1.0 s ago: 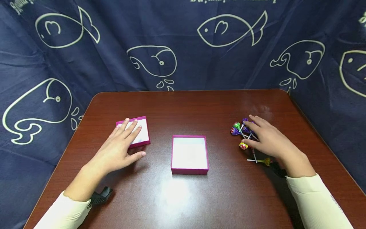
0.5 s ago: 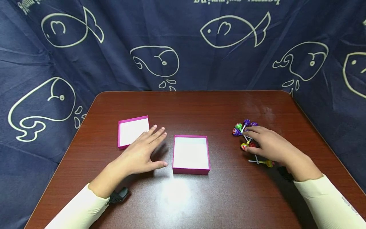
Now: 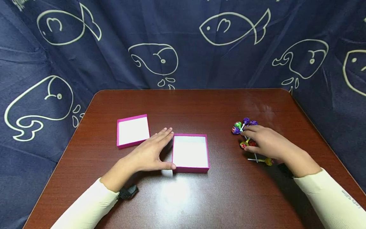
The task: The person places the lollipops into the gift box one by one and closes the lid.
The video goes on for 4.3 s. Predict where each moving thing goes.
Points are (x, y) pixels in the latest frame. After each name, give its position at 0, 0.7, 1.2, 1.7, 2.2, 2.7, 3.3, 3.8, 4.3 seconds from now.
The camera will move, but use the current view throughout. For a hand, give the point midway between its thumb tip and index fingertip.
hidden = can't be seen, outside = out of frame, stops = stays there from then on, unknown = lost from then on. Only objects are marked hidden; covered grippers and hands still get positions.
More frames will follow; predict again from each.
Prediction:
yellow lollipop: (244, 145) (244, 145) (243, 145) (244, 145) (243, 145) (239, 143) (233, 131) (224, 128) (211, 130)
right hand: (246, 142) (246, 143) (246, 146) (247, 146) (246, 147) (241, 144) (237, 133) (227, 130) (213, 132)

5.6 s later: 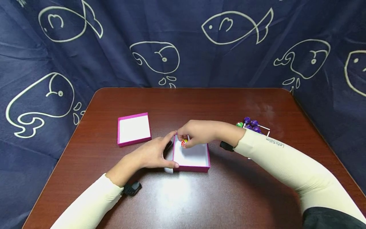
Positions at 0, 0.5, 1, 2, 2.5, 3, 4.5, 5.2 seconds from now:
yellow lollipop: (184, 143) (183, 150) (182, 153) (180, 159) (179, 163) stops
right hand: (187, 146) (186, 154) (185, 156) (185, 158) (185, 161) (186, 154) (272, 146) (275, 163)

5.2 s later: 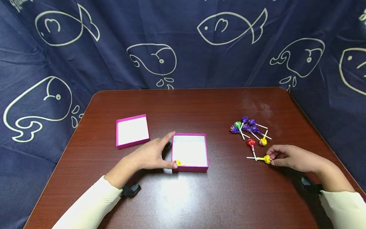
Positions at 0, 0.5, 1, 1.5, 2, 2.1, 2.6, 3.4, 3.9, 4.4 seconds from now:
yellow lollipop: (268, 159) (267, 159) (269, 156) (271, 142) (261, 131) (256, 129) (243, 127) (209, 130) (189, 136) (182, 146)
right hand: (273, 161) (271, 160) (273, 157) (273, 142) (262, 131) (258, 130) (246, 127) (212, 130) (193, 137) (185, 148)

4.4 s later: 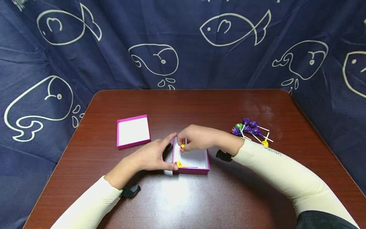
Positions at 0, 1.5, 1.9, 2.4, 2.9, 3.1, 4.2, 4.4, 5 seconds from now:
yellow lollipop: (183, 148) (185, 164) stops
right hand: (186, 150) (188, 160) (198, 141) (223, 125) (236, 128) (242, 132) (253, 145) stops

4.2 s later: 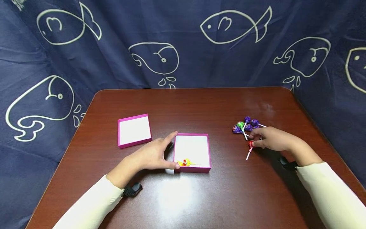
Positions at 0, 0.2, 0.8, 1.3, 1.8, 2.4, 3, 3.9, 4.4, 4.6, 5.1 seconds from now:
red lollipop: (252, 144) (252, 144) (250, 141) (241, 135) (232, 130) (217, 126) (201, 128) (184, 148) (182, 154) (181, 156) (181, 157)
right hand: (254, 144) (255, 145) (253, 143) (245, 137) (236, 132) (220, 129) (205, 130) (188, 148) (186, 156) stops

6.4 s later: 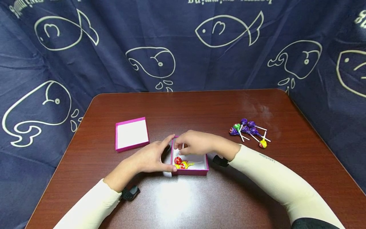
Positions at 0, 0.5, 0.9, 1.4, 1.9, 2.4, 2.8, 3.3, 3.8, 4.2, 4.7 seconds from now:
purple lollipop: (233, 132) (233, 132) (233, 132) (232, 131) (231, 131) (231, 132) (228, 131) (219, 130) (203, 131) (185, 140) (182, 152)
right hand: (183, 152) (202, 129) (225, 123) (234, 130) (234, 132) (234, 133) (231, 132) (222, 131) (206, 132) (189, 142) (186, 153)

